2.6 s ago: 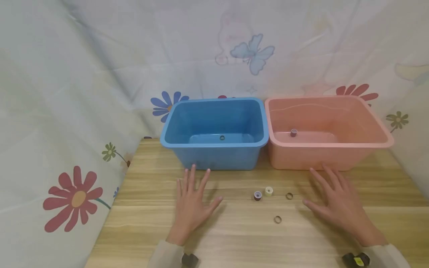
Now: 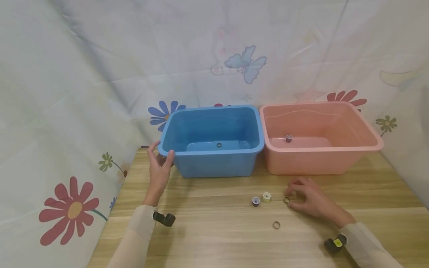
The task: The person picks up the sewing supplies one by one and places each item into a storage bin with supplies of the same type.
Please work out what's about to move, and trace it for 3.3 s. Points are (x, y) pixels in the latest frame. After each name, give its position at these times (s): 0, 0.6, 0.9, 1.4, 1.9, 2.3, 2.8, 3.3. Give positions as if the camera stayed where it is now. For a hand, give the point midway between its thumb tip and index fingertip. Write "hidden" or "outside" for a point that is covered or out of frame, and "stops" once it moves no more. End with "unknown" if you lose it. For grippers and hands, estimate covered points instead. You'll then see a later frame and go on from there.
small metal thimble ring: (287, 200) (288, 199) (288, 197) (288, 191) (287, 177) (282, 160) (268, 133) (254, 117)
right hand: (280, 199) (281, 199) (283, 197) (282, 190) (281, 177) (276, 161) (264, 129) (247, 118)

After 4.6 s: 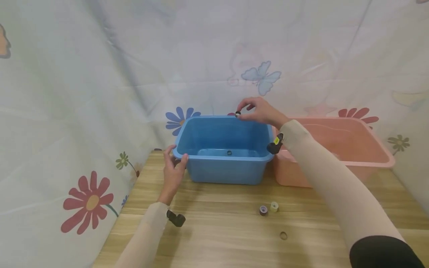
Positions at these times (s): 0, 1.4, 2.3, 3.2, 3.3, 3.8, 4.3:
small metal thimble ring: (238, 114) (240, 135) (235, 153) stops
right hand: (233, 115) (235, 117) (236, 113) (242, 117) (244, 119) (252, 124) (263, 136)

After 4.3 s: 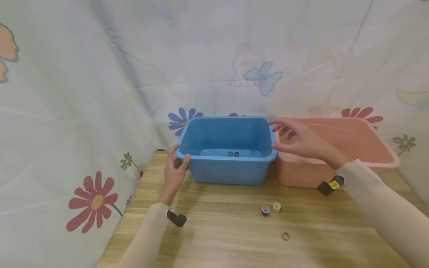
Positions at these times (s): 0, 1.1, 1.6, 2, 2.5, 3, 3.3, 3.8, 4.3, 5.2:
small metal thimble ring: (286, 236) (286, 236) (286, 236) (286, 236) (286, 236) (286, 236) (286, 236) (284, 231) (284, 227) (286, 213)
right hand: (264, 135) (286, 173) (285, 188) (285, 200) (282, 212) (280, 226) (279, 229) (279, 229) (279, 227) (281, 212)

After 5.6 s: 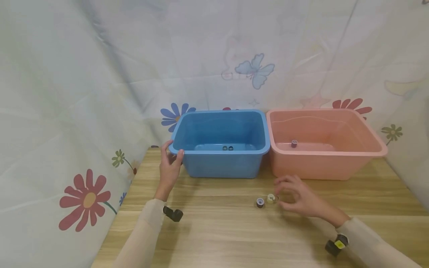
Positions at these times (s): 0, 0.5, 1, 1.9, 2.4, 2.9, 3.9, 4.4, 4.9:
small metal thimble ring: (276, 199) (273, 197) (269, 190) (259, 162) (254, 140) (246, 129) (231, 116) (223, 117) (216, 117)
right hand: (271, 198) (268, 194) (263, 189) (255, 162) (250, 141) (242, 130) (227, 118) (219, 117) (214, 118)

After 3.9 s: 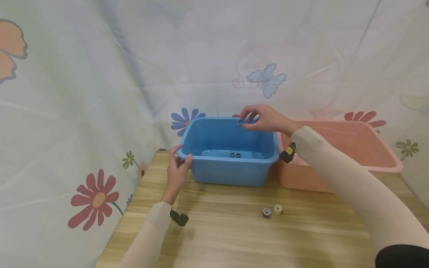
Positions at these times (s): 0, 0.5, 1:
small metal thimble ring: (241, 123) (233, 123) (225, 123)
right hand: (237, 125) (229, 124) (223, 124)

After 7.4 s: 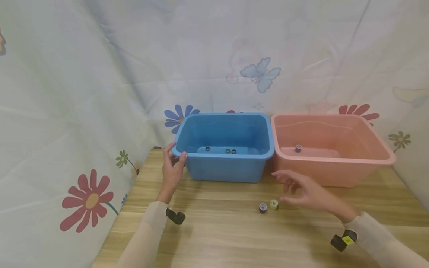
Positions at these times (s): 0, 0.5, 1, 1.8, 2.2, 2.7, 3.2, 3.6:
pale yellow thread spool: (274, 204) (274, 204) (274, 204) (275, 204) (275, 204) (278, 199) (280, 198) (282, 195)
right hand: (271, 185) (272, 193) (268, 199) (268, 204) (268, 204) (271, 198) (272, 197) (275, 193)

